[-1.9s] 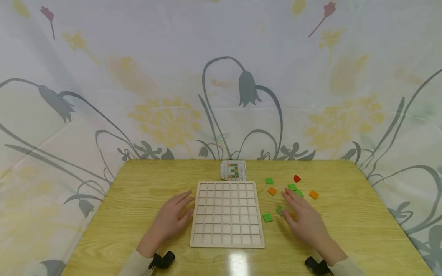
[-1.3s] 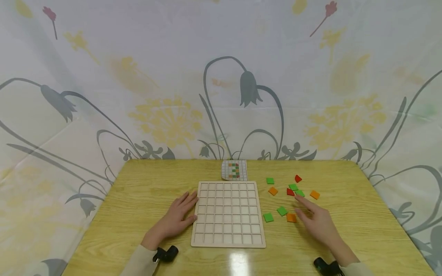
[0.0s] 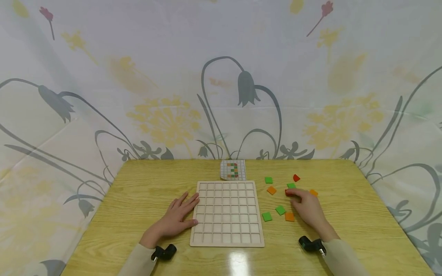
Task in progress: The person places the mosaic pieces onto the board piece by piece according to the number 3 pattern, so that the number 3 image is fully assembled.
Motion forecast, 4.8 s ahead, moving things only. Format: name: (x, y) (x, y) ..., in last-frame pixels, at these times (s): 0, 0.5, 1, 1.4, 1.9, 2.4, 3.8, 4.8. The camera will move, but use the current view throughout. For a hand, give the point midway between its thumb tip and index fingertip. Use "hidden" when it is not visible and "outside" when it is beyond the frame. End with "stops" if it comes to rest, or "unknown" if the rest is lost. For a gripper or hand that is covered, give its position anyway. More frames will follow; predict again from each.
red quarter-circle tile: (289, 192) (289, 197) (290, 196) (290, 196) (286, 195) (270, 190) (233, 193) (233, 194)
right hand: (289, 195) (287, 197) (288, 196) (289, 194) (284, 194) (268, 191) (233, 194) (234, 193)

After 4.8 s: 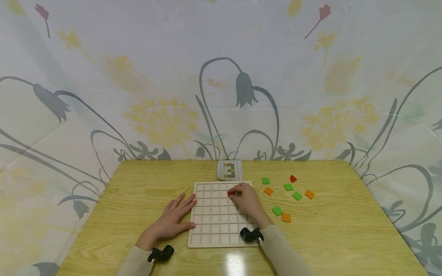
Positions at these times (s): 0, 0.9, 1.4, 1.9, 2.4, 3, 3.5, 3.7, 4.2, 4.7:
green square tile: (266, 181) (266, 181) (266, 181) (266, 181) (266, 181) (265, 180) (265, 179) (264, 180) (259, 180) (246, 184)
right hand: (231, 194) (246, 187) (262, 181) (267, 179) (265, 180) (265, 178) (264, 177) (264, 177) (258, 178) (244, 183)

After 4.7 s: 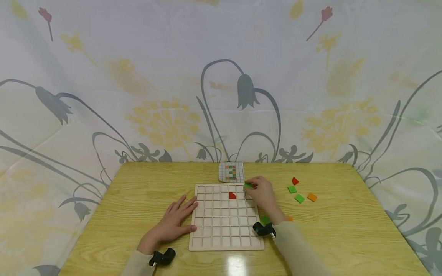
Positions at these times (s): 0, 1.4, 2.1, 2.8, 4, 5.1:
green square tile: (248, 186) (225, 196) stops
right hand: (246, 186) (225, 195) (228, 194) (228, 194) (232, 189) (269, 186)

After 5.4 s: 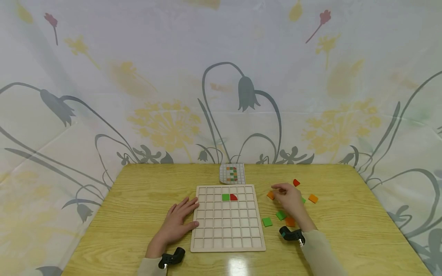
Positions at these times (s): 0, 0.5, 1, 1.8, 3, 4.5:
orange square tile: (271, 195) (271, 195) (271, 195) (272, 194) (251, 192) (218, 197)
right hand: (274, 189) (273, 193) (272, 195) (272, 194) (252, 192) (218, 196)

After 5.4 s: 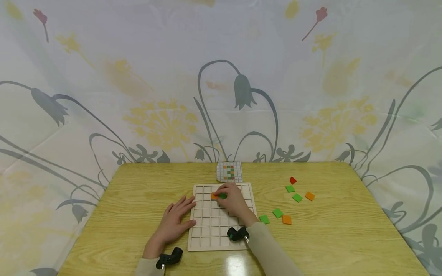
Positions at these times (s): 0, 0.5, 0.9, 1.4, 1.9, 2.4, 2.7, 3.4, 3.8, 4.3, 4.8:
right hand: (217, 196) (216, 197) (216, 195) (220, 192) (231, 190) (246, 193) (260, 199) (275, 210) (275, 214) (274, 213) (271, 206)

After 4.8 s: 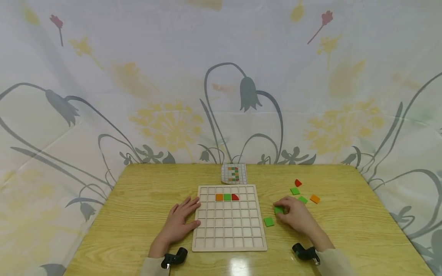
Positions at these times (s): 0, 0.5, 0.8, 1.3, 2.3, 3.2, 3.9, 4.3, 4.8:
green square tile: (279, 210) (264, 208) (252, 205) (242, 204) (236, 204) stops
right hand: (275, 208) (261, 207) (251, 205) (239, 204) (234, 203) (238, 204) (256, 196) (278, 204) (291, 218)

